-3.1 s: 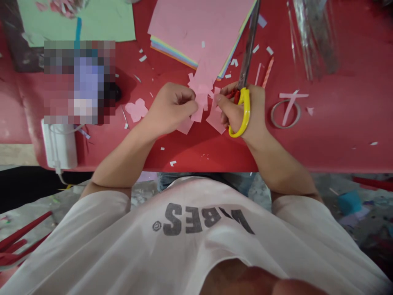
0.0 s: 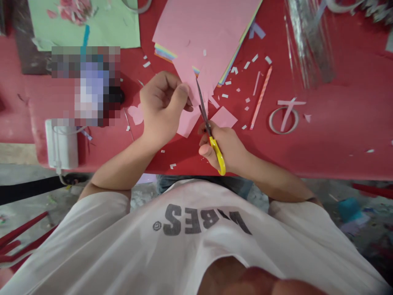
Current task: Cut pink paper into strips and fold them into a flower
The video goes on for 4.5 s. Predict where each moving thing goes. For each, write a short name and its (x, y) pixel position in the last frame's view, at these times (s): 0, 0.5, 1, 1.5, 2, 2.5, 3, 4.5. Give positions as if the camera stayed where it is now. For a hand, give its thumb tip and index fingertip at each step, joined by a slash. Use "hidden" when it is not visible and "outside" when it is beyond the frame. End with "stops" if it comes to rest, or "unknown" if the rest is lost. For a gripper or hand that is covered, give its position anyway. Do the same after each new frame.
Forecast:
yellow and red handled scissors: (209, 131) (210, 131) (210, 130) (210, 128) (210, 128) (209, 128) (212, 127) (270, 95)
rectangular pink paper piece: (189, 80) (194, 86) (194, 86) (194, 86) (193, 84) (196, 86) (200, 92) (200, 99)
left hand: (192, 77)/(178, 100) (196, 84)/(184, 102) (199, 85)/(183, 102) (197, 84)/(184, 101) (194, 88)/(183, 99) (199, 85)/(187, 102) (203, 91)/(192, 106) (198, 99)/(190, 109)
right hand: (192, 148)/(198, 136) (193, 141)/(201, 135) (197, 138)/(202, 136) (195, 138)/(201, 136) (192, 137)/(203, 140) (194, 138)/(203, 139) (197, 138)/(204, 138) (291, 57)/(243, 102)

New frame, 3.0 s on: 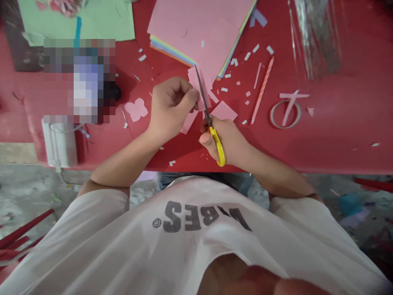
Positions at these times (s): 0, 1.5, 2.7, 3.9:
yellow and red handled scissors: (209, 122) (270, 83) (344, 112) (344, 117)
rectangular pink paper piece: (198, 85) (198, 93) hidden hidden
left hand: (201, 84)/(190, 101) (196, 94)/(188, 104) (192, 91)/(190, 96) (188, 81)/(186, 86)
right hand: (194, 134)/(202, 134) (294, 42)/(243, 95) (338, 119)/(361, 106) (306, 98)/(310, 92)

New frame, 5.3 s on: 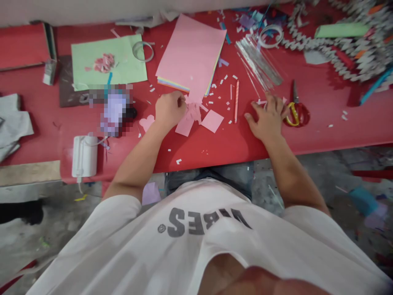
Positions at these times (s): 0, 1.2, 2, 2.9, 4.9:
narrow pink paper strip: hidden (258, 128) (240, 145) hidden hidden
narrow pink paper strip: (263, 102) (258, 135) (242, 144) hidden hidden
left hand: (181, 103)/(185, 103) (184, 101)/(187, 103) (183, 101)/(184, 103) (197, 119)/(204, 107) (174, 95)/(180, 92)
right hand: (248, 116)/(254, 105) (249, 152)/(250, 142) (245, 152)/(239, 155) (213, 116)/(215, 100) unknown

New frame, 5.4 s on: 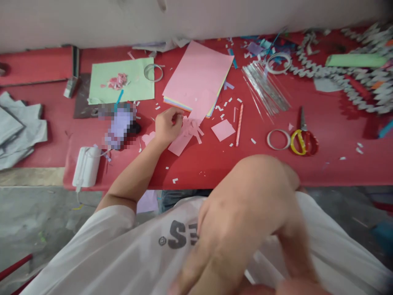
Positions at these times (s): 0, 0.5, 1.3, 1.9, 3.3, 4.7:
narrow pink paper strip: hidden hidden hidden (196, 122) (200, 126) (202, 130)
left hand: (180, 117)/(184, 114) (185, 125)/(191, 121) (193, 128)/(192, 120) (194, 118)/(187, 114) (202, 122)/(194, 128) (202, 131)/(198, 135)

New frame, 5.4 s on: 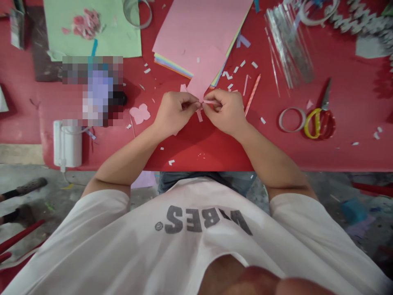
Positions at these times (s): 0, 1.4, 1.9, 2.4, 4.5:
narrow pink paper strip: (206, 102) (208, 102) (208, 97) (211, 91) (229, 78)
left hand: (201, 103)/(198, 107) (201, 105)/(196, 113) (200, 102)/(193, 111) (198, 108)/(192, 113) (226, 294)/(225, 263)
right hand: (197, 108)/(206, 107) (197, 106)/(210, 110) (202, 95)/(207, 97) (208, 91)/(209, 106) (219, 73)/(223, 89)

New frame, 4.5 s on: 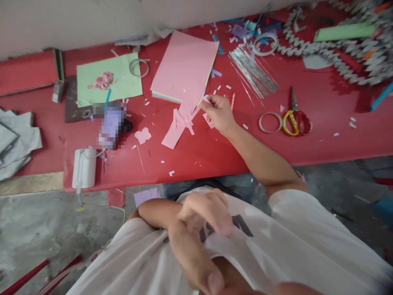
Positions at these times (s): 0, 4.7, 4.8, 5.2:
narrow pink paper strip: (206, 100) (194, 109) stops
left hand: (232, 292)/(228, 261) (193, 117)/(191, 117) (190, 114)/(189, 117) (187, 113)/(187, 116)
right hand: (197, 98)/(205, 108) (193, 107)/(198, 115) unknown

